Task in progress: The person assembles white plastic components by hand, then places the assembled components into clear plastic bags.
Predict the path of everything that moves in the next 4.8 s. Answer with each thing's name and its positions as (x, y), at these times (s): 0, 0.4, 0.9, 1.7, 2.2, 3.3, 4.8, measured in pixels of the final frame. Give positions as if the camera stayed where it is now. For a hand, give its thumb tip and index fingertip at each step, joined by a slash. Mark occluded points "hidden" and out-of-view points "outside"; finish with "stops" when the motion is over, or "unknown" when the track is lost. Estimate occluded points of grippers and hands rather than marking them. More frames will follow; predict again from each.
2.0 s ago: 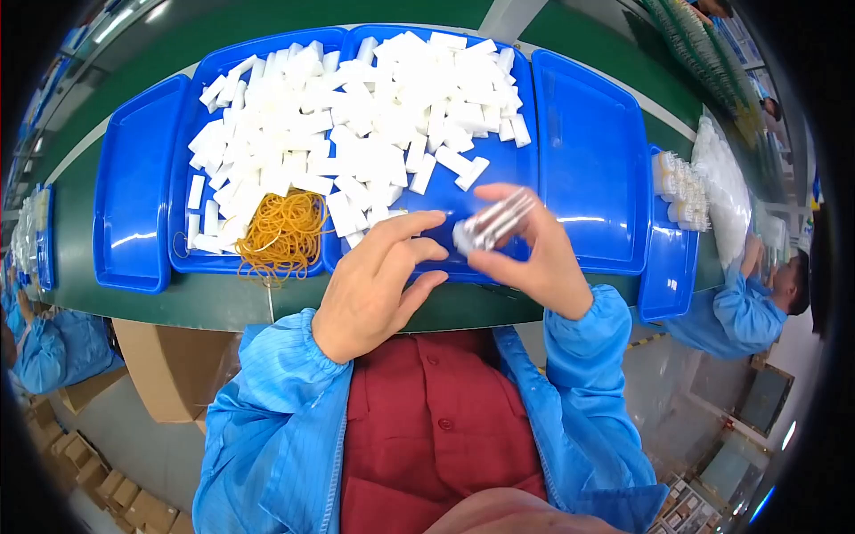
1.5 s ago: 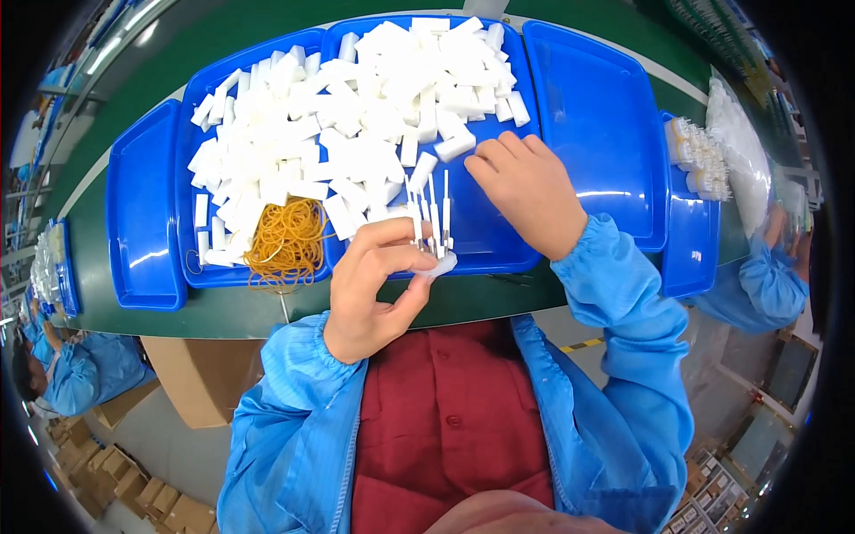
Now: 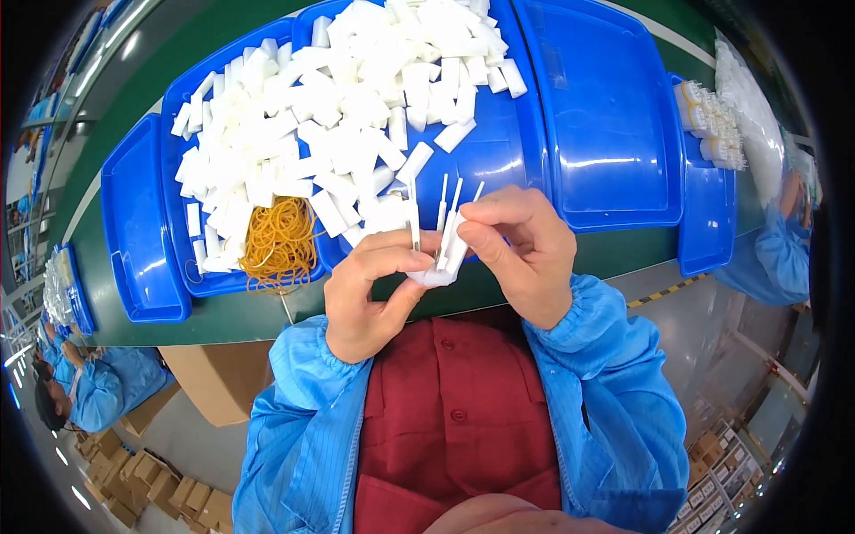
white pronged plastic holder: (438, 244) (421, 228) (452, 255) (402, 232) (442, 255) (425, 245) (445, 242)
white plastic block: (454, 244) (439, 220) (476, 250) (418, 225) hidden hidden hidden
white plastic block: (454, 135) (476, 146) (505, 161) (411, 167) (464, 161) (433, 252) hidden
white plastic block: hidden (471, 111) (471, 111) (471, 111) (471, 111) (471, 111) (463, 188)
left hand: (430, 274)/(423, 256) (424, 261)/(418, 243) (440, 290)/(450, 268) (402, 266)/(383, 244) (426, 286)/(437, 259) (414, 267)/(411, 248) (433, 291)/(457, 266)
right hand: (465, 232)/(465, 213) (481, 170)/(469, 153) (519, 155)/(501, 131) (449, 182)/(427, 168) (467, 165)/(466, 137) (441, 239)/(437, 224) (452, 168)/(448, 155)

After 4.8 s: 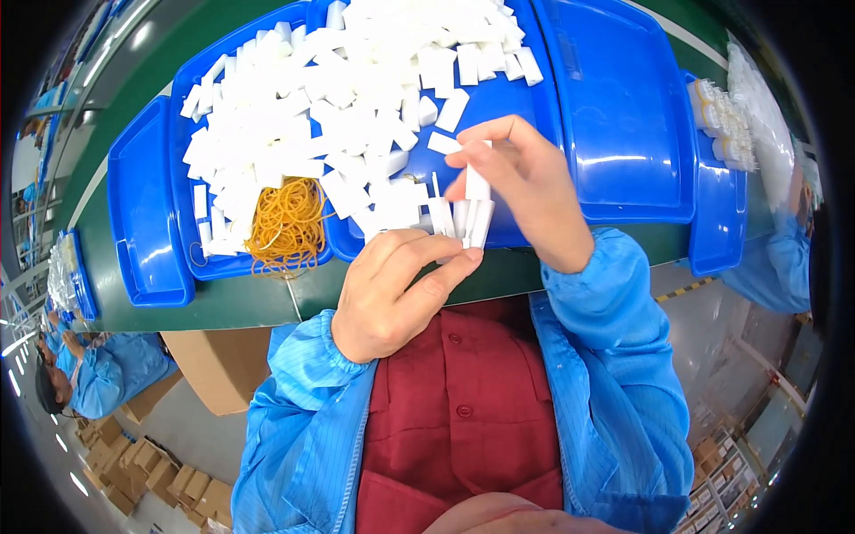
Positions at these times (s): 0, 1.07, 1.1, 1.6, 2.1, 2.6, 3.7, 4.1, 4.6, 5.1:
white pronged plastic holder: (458, 227) (445, 220) (451, 219) (424, 209) (451, 220) (461, 224) (455, 202) (486, 200) (473, 205) (465, 207)
white plastic block: (478, 172) (452, 217) (461, 226) hidden hidden hidden hidden hidden hidden hidden
white plastic block: (445, 144) (445, 144) (445, 144) (438, 147) (496, 129) (491, 159) (479, 208) hidden hidden hidden
clear plastic sleeve: hidden hidden hidden hidden hidden hidden hidden (562, 53) (588, 101) (506, 177)
left hand: (444, 278)/(470, 251) (451, 257)/(456, 241) (446, 250)/(450, 232) (410, 247)/(422, 232) (428, 264)/(454, 246) (440, 270)/(467, 253) (459, 241)/(457, 200) (475, 230)/(478, 193) (470, 230)/(460, 195) (464, 229)/(457, 202)
right hand: (468, 150)/(463, 139) (454, 214)/(464, 201) (460, 208)/(469, 191) (465, 161)/(455, 139) (499, 122)/(491, 94) (494, 144)/(491, 125) (477, 217)/(490, 200) (582, 62)/(583, 45) (589, 115)/(584, 74) (516, 193)/(522, 138)

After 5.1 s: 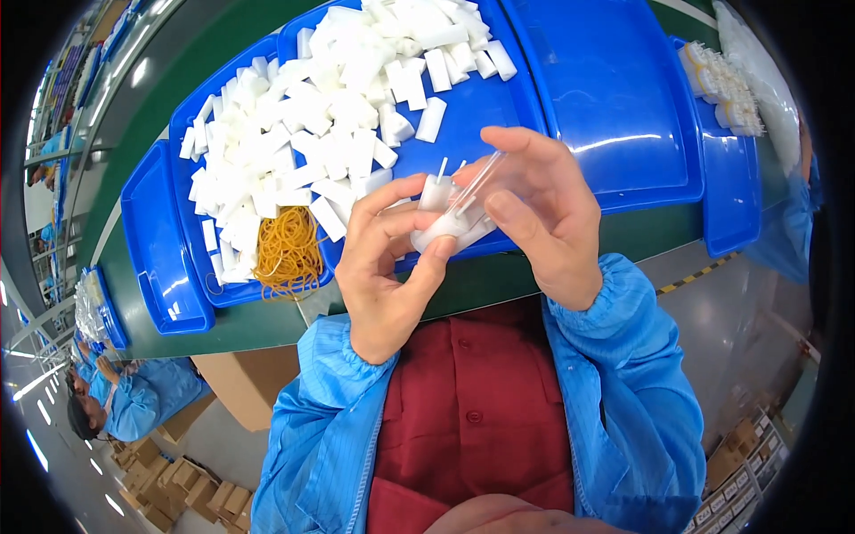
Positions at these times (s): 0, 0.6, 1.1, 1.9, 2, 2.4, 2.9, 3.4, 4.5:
clear plastic sleeve: (478, 184) (483, 216) (469, 207) (475, 231) (474, 231) (468, 235) (469, 214) hidden hidden
clear plastic sleeve: hidden hidden hidden hidden hidden hidden hidden (495, 161) (488, 208)
left hand: (450, 240)/(438, 214) (444, 232)/(434, 210) (440, 239)/(429, 205) (451, 273)/(425, 213) (454, 271)/(425, 203) (453, 258)/(450, 218) (452, 242)/(441, 201) (451, 244)/(439, 210) (444, 232)/(439, 209)
right hand: (490, 199)/(491, 139) (479, 227)/(493, 177) (478, 214)/(480, 167) (491, 233)/(485, 192) (493, 232)/(485, 189) (526, 162)/(512, 129) (571, 68)/(561, 37) (507, 157)/(496, 116) (487, 214)/(504, 168)

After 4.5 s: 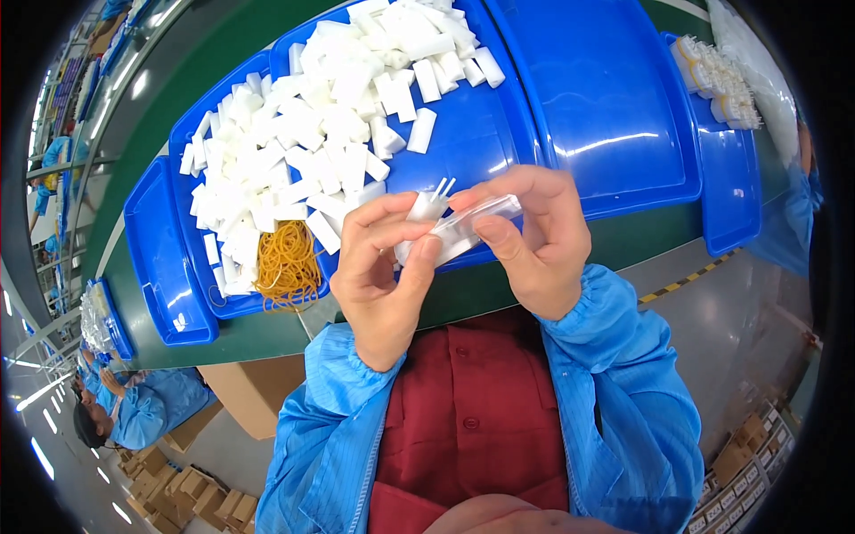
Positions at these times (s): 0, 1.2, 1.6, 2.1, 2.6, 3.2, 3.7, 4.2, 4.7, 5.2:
clear plastic sleeve: (478, 219) (467, 216) (450, 229) hidden hidden hidden hidden hidden hidden hidden
clear plastic sleeve: hidden hidden hidden hidden hidden (526, 25) (513, 136) (468, 188) (469, 214) (467, 217)
left hand: (437, 244)/(430, 222) (439, 244)/(429, 219) (441, 253)/(423, 214) (441, 276)/(416, 238) (446, 268)/(438, 229) (447, 255)/(437, 221) (446, 249)/(437, 218) (431, 250)/(416, 220) (433, 243)/(422, 221) (436, 245)/(429, 215)
right hand: (477, 226)/(493, 178) (477, 209)/(478, 178) (458, 224)/(463, 199) (465, 239)/(479, 187) (473, 246)/(461, 204) (541, 32)/(535, 11) (520, 149)/(508, 80) (462, 194)/(473, 135) (457, 226)/(483, 171) (458, 220)/(480, 175)

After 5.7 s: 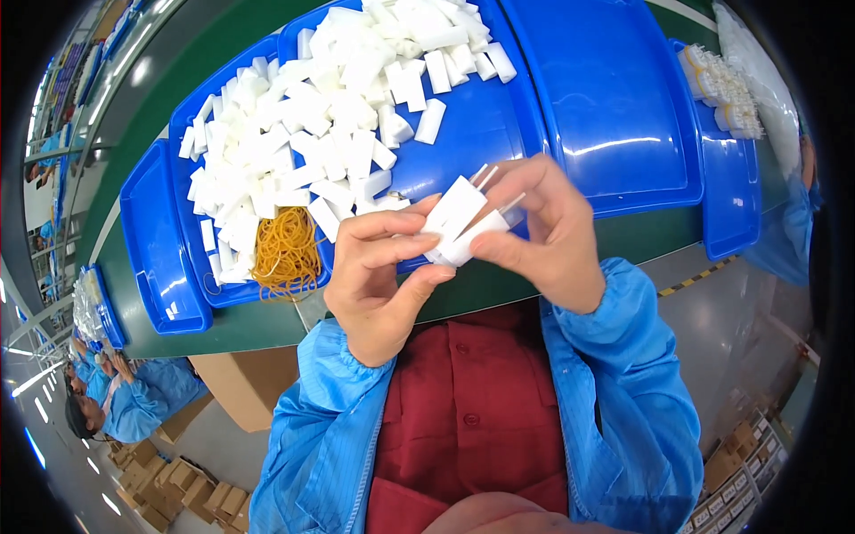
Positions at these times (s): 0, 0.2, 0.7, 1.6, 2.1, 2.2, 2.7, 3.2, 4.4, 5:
white pronged plastic holder: (464, 223) (457, 218) (474, 209) (472, 221) stops
pile of white plastic blocks: (382, 88) (382, 88) (382, 88) (375, 86) (382, 106) (374, 118) (364, 115) (333, 127) (354, 159) (354, 159)
white plastic block: hidden hidden hidden hidden hidden hidden hidden (391, 314) (396, 307) (287, 241)
white plastic block: hidden hidden hidden hidden hidden hidden hidden (421, 290) (422, 286) (370, 222)
left hand: (449, 273)/(425, 235) (452, 271)/(417, 226) (453, 254)/(435, 202) (363, 131)/(339, 6) (371, 110)/(363, 33) (361, 114)/(356, 39) (421, 317)/(477, 280) (333, 216)/(300, 115) (368, 322)/(362, 306) (293, 252)/(274, 246)
right hand: (476, 237)/(497, 188) (468, 249)/(484, 191) (496, 243)/(507, 200) (411, 88)/(410, 8) (403, 85)/(404, 27) (396, 104)/(394, 47) (455, 137)/(418, 43) (403, 149)/(335, 70) (459, 308)/(432, 290) (375, 244)/(367, 219)

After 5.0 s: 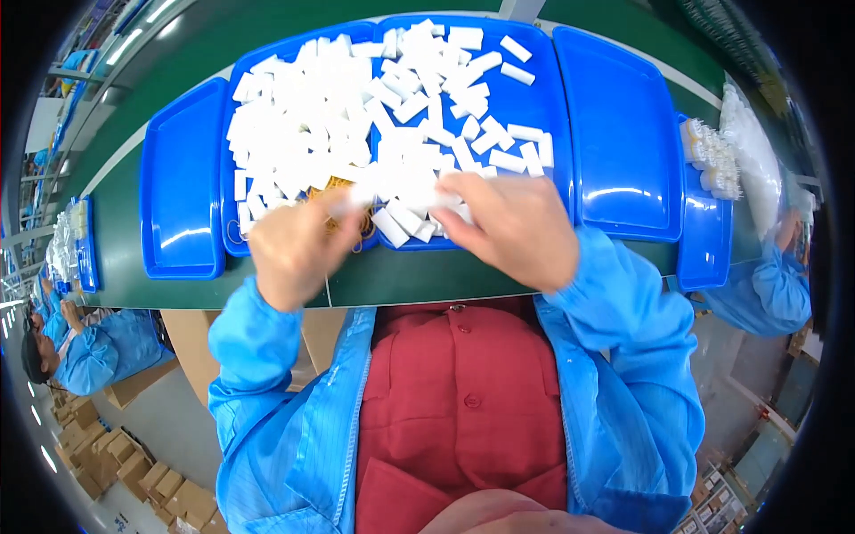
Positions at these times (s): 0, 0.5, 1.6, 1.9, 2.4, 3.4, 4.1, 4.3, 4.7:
large clear bag of translucent parts: hidden hidden hidden hidden hidden (271, 266) (264, 303) (271, 289) (288, 224)
left hand: (351, 212)/(341, 199) (322, 106)/(309, 62) (440, 209)/(490, 143) (448, 257)/(476, 235) (451, 257)/(483, 237) (295, 363)/(299, 379) (252, 408)/(219, 420) (331, 427)/(279, 408) (227, 378)/(220, 350)
right hand: (445, 215)/(449, 192) (492, 72)/(487, 22) (527, 176)/(519, 130) (579, 204)/(591, 178) (580, 230)/(584, 205) (442, 308)/(424, 306) (190, 372)/(176, 363) (185, 430)/(182, 434) (133, 512)/(136, 532)

